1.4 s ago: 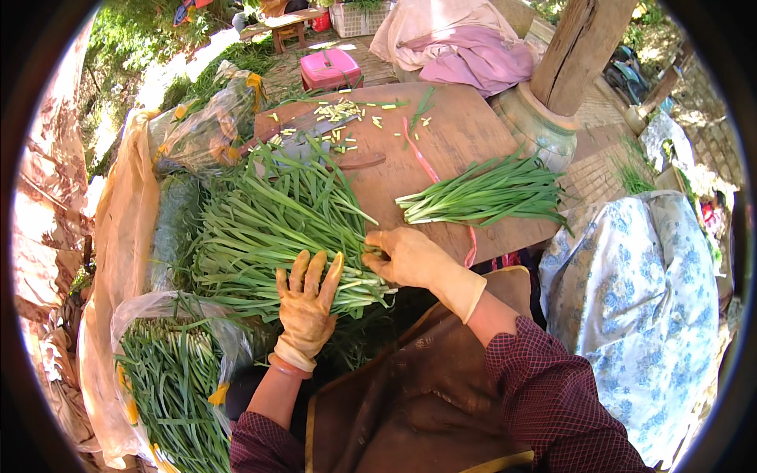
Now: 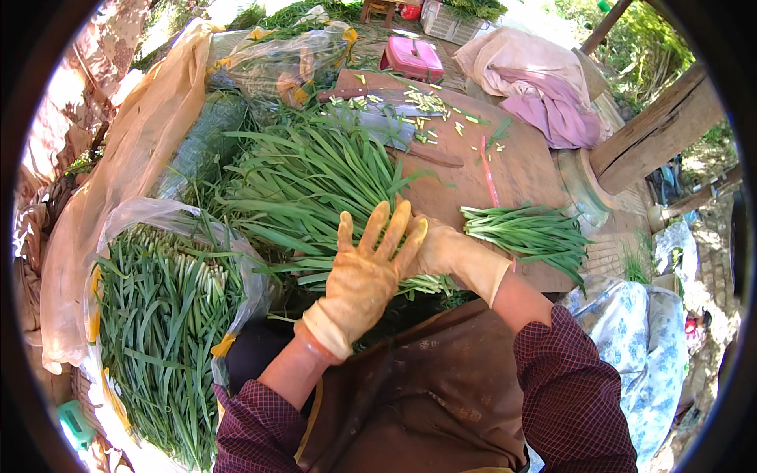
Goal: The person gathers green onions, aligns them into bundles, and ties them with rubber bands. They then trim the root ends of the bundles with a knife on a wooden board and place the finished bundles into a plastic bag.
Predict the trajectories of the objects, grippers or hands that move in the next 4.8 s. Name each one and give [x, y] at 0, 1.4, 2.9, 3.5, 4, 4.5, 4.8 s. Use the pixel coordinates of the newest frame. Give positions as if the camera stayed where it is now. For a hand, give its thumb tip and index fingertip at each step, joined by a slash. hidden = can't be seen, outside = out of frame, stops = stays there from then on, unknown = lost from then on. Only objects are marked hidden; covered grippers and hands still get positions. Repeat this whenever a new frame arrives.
large bunch of green onions: [325, 207] [311, 272] [334, 222] [348, 215] [402, 224] [375, 217] [367, 216]
left hand: [391, 277]/[421, 217] [339, 302]/[320, 279] [298, 253]/[313, 234] [289, 232]/[306, 215] [396, 328]/[384, 303] [412, 184]/[406, 156] [414, 193]/[397, 160]
right hand: [392, 282]/[391, 208] [320, 298]/[326, 243] [270, 258]/[274, 212] [387, 347]/[387, 343] [379, 282]/[379, 273] [413, 265]/[406, 282] [413, 242]/[404, 277]

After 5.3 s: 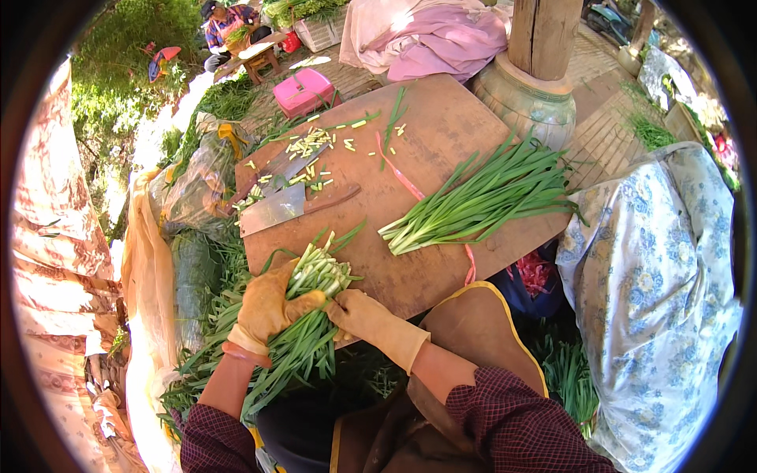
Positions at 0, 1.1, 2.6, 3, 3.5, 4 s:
cleaver with wooden handle: [286, 206] [286, 206] [357, 283] [372, 305] [358, 306] [325, 271]
left hand: [326, 303]/[306, 262] [346, 329]/[311, 267] [352, 313]/[309, 254] [352, 307]/[307, 250] [352, 306]/[316, 273] [353, 312]/[321, 275]
right hand: [316, 302]/[331, 319] [341, 251]/[338, 250] [405, 341]/[405, 293] [420, 355]/[413, 307] [408, 351]/[404, 317] [352, 295]/[362, 286]

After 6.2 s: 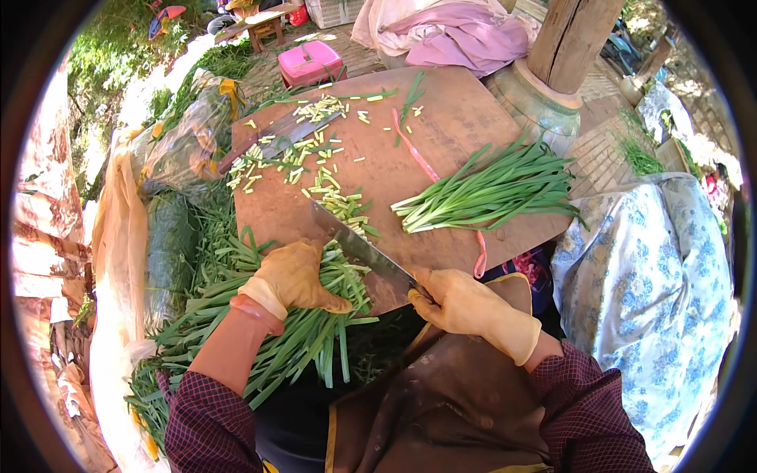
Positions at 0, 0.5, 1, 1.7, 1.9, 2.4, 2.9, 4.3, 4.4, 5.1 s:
cleaver with wooden handle: [367, 253] [365, 252] [366, 263] [389, 217] [396, 252] [390, 300] [385, 286] [269, 210] [265, 211] [259, 191]
left hand: [344, 309]/[310, 254] [349, 314]/[314, 244] [353, 315]/[314, 244] [352, 311]/[314, 242] [352, 308]/[312, 242] [355, 305]/[313, 237] [354, 307]/[314, 241] [362, 312]/[324, 250] stops
right hand: [411, 298]/[406, 277] [407, 295]/[404, 271] [417, 307]/[423, 294] [414, 265]/[426, 255] [429, 304]/[444, 295] [424, 353]/[417, 319] [409, 344]/[404, 318] [318, 234]/[300, 208] [310, 231]/[292, 208] [322, 226]/[311, 210]

